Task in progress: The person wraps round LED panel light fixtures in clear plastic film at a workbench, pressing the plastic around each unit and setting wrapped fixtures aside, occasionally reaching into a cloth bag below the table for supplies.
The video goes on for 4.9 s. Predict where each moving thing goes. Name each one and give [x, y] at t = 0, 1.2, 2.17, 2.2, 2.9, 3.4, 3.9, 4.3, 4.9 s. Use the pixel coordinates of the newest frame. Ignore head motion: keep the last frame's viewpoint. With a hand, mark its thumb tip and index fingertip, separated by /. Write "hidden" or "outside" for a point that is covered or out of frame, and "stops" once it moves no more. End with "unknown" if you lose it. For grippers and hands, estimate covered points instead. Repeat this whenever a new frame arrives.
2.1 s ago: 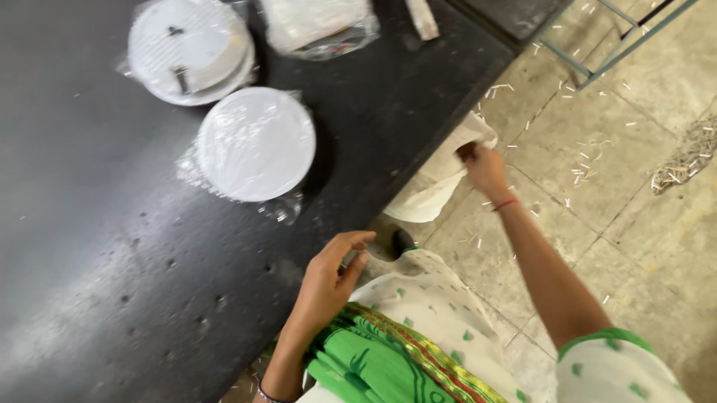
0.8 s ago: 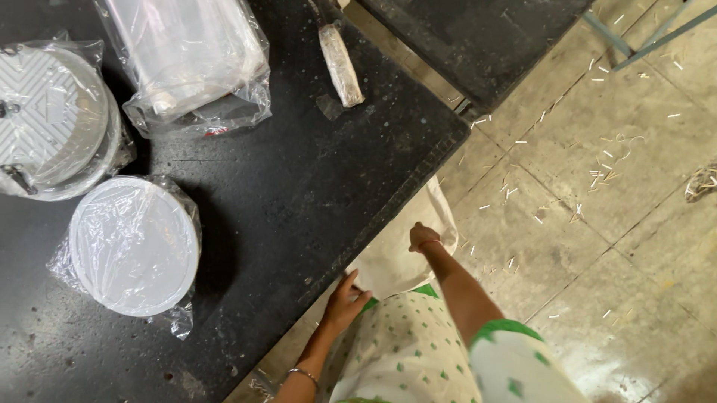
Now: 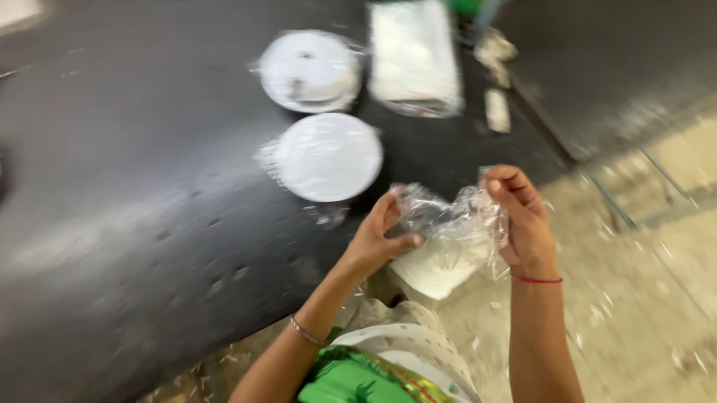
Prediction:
clear plastic bag: [450, 224] [127, 260] [129, 295] [141, 289] [76, 329] [41, 349] [44, 346] [31, 347] [85, 286]
round white LED panel light: hidden outside outside outside outside outside outside [103, 165] [259, 194]
round white LED panel light: hidden hidden hidden hidden hidden hidden hidden [95, 205] [212, 185]
left hand: [421, 238]/[405, 193] [146, 339]/[131, 328] [86, 325]/[46, 336] [49, 338]/outside outside [139, 315]/[87, 307] [134, 320]/[99, 309] [116, 316]/[107, 314] [154, 275]/[141, 268]
right hand: [494, 187]/[496, 178] [117, 188]/[116, 182] [96, 309]/[49, 269] [92, 313]/[41, 274] [138, 273]/[141, 259] outside/[29, 157] outside/[10, 153] [155, 148]/[167, 150] [313, 189]/[318, 185]

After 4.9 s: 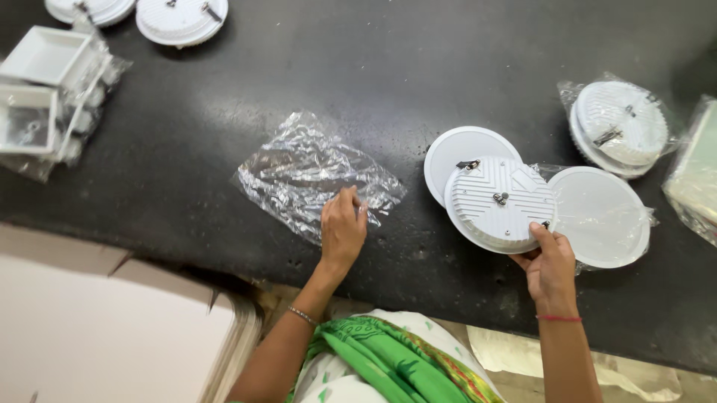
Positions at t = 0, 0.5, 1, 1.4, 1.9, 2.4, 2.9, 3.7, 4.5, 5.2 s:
clear plastic bag: [314, 177] [318, 203] [325, 218] [356, 205] [377, 211] [374, 208] [387, 240] [389, 250] [406, 256] [391, 257]
round white LED panel light: [501, 203] [431, 242] [405, 250] [388, 221] [363, 202] [357, 196] [383, 256] [383, 266] [398, 271] [385, 268]
left hand: [363, 204]/[356, 191] [376, 219]/[375, 204] [402, 237]/[395, 212] [433, 251]/[429, 222] [346, 263]/[356, 213] [362, 225]/[377, 222] [334, 187]/[372, 203] [387, 199]/[383, 191] [411, 252]/[400, 211] [373, 231]/[387, 226]
right hand: [536, 227]/[532, 223] [471, 250]/[462, 241] [437, 262]/[437, 251] [425, 243]/[428, 237] [399, 225]/[398, 214] [413, 248]/[402, 238] [428, 216]/[410, 213] [403, 244]/[393, 230] [415, 217]/[406, 226] [404, 221]/[400, 233]

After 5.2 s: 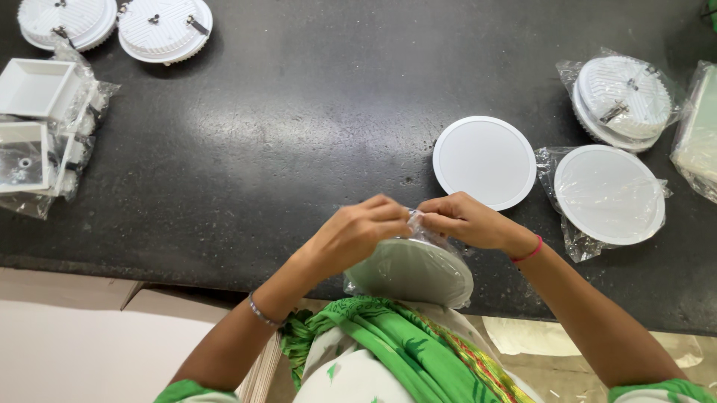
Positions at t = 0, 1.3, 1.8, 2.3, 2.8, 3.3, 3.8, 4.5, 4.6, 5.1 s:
white cloth sack: [532, 339] [532, 339] [532, 339] [509, 353] [533, 380] [542, 332] [509, 318] stops
clear plastic bag: [412, 257] [617, 200] stops
clear plastic bag: hidden hidden hidden hidden hidden outside outside [394, 172] [376, 172] [385, 214]
round white LED panel light: [409, 270] [616, 192] [614, 198] stops
left hand: [393, 233]/[408, 227] [514, 313]/[531, 297] [622, 385]/[629, 371] [566, 330]/[542, 295] [557, 354]/[570, 337] [597, 357]/[586, 340] outside [346, 190]/[352, 187] [321, 189]/[321, 184] [337, 185]/[333, 182]
right hand: [421, 220]/[417, 232] [575, 232]/[601, 205] [644, 352]/[671, 338] outside/[533, 402] [559, 385]/[554, 372] outside outside [433, 182]/[436, 180] [417, 188]/[423, 186] [454, 145]/[421, 150]

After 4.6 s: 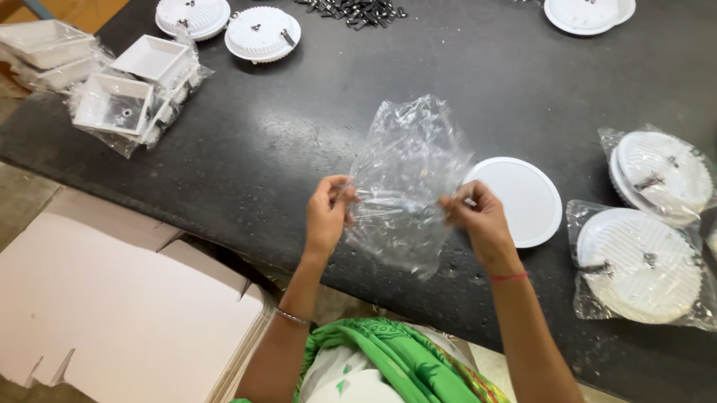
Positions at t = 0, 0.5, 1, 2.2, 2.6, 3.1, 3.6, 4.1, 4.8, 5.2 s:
clear plastic bag: [408, 185] [407, 224] [398, 238] [397, 214] [364, 197] [363, 202] [358, 195] [371, 202] [420, 221] [450, 240]
round white LED panel light: [512, 201] [512, 201] [512, 201] [512, 201] [512, 201] [512, 201] [511, 196] [481, 248] [450, 244] [442, 226]
left hand: [355, 188]/[356, 184] [369, 190]/[366, 187] [344, 207]/[341, 200] [342, 191]/[332, 197] [295, 166]/[286, 169] [367, 180]/[351, 153] [408, 213]/[411, 179] [444, 207]/[438, 188] [512, 269]/[516, 241] [441, 309]/[454, 248]
right hand: [442, 208]/[448, 208] [483, 170]/[453, 171] [466, 200]/[451, 203] [368, 224]/[377, 172] [381, 235]/[390, 190] [412, 258]/[409, 231] [538, 235]/[525, 210] [538, 238]/[522, 241] [508, 258]/[494, 250] [487, 239]/[480, 238]

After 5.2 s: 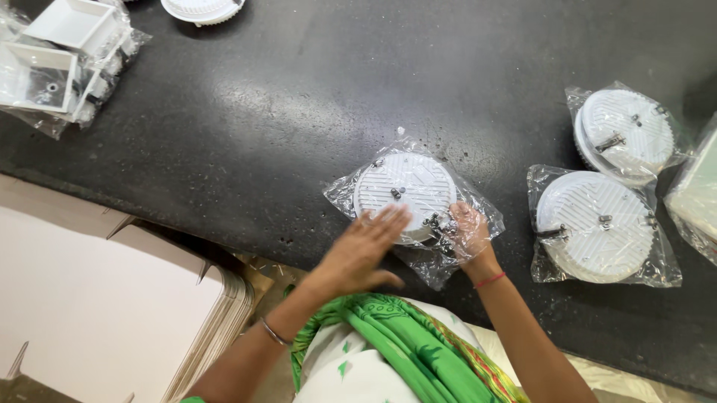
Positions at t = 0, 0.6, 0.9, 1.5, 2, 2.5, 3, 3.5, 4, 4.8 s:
clear plastic bag: [414, 210] [433, 205] [439, 231] [440, 246] [449, 245] [447, 253] [448, 253] [450, 224] [497, 147] [514, 140]
round white LED panel light: [404, 197] [413, 194] [429, 260] [430, 262] [435, 263] [433, 266] [441, 266] [450, 225] [502, 140] [519, 139]
round white LED panel light: [203, 7] [203, 7] [203, 7] [203, 7] [203, 7] [203, 7] [203, 7] [203, 7] [203, 7] outside
left hand: [402, 281]/[414, 219] [418, 208]/[430, 204] [388, 178]/[410, 194] [436, 209]/[437, 195] [490, 267]/[466, 204] [457, 221]/[456, 177] [427, 230]/[444, 224] [418, 222]/[420, 168] [337, 216]/[327, 177] [200, 19]/[177, 11]
right hand: [454, 207]/[447, 207] [521, 211]/[499, 210] [465, 220]/[446, 213] [453, 234]/[438, 219] [460, 217]/[446, 225] [454, 211]/[438, 222] [449, 216]/[434, 217] [476, 192]/[468, 186] [491, 118]/[503, 100] [442, 204]/[443, 190]

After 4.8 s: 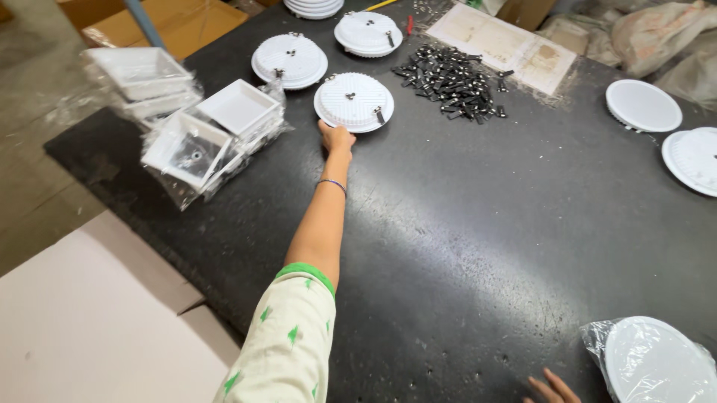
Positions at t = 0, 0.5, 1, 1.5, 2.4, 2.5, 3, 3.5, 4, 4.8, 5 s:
round white LED panel light: [354, 101] [386, 159] [492, 398] outside outside stops
round white LED panel light: hidden hidden [446, 362] [470, 362] [437, 318] stops
left hand: [340, 122]/[321, 107] [356, 175]/[347, 155] [426, 380]/[414, 342] [417, 336]/[418, 316] outside outside outside outside outside outside outside
right hand: [523, 381]/[528, 365] [488, 372]/[491, 351] outside outside outside outside outside outside outside outside outside

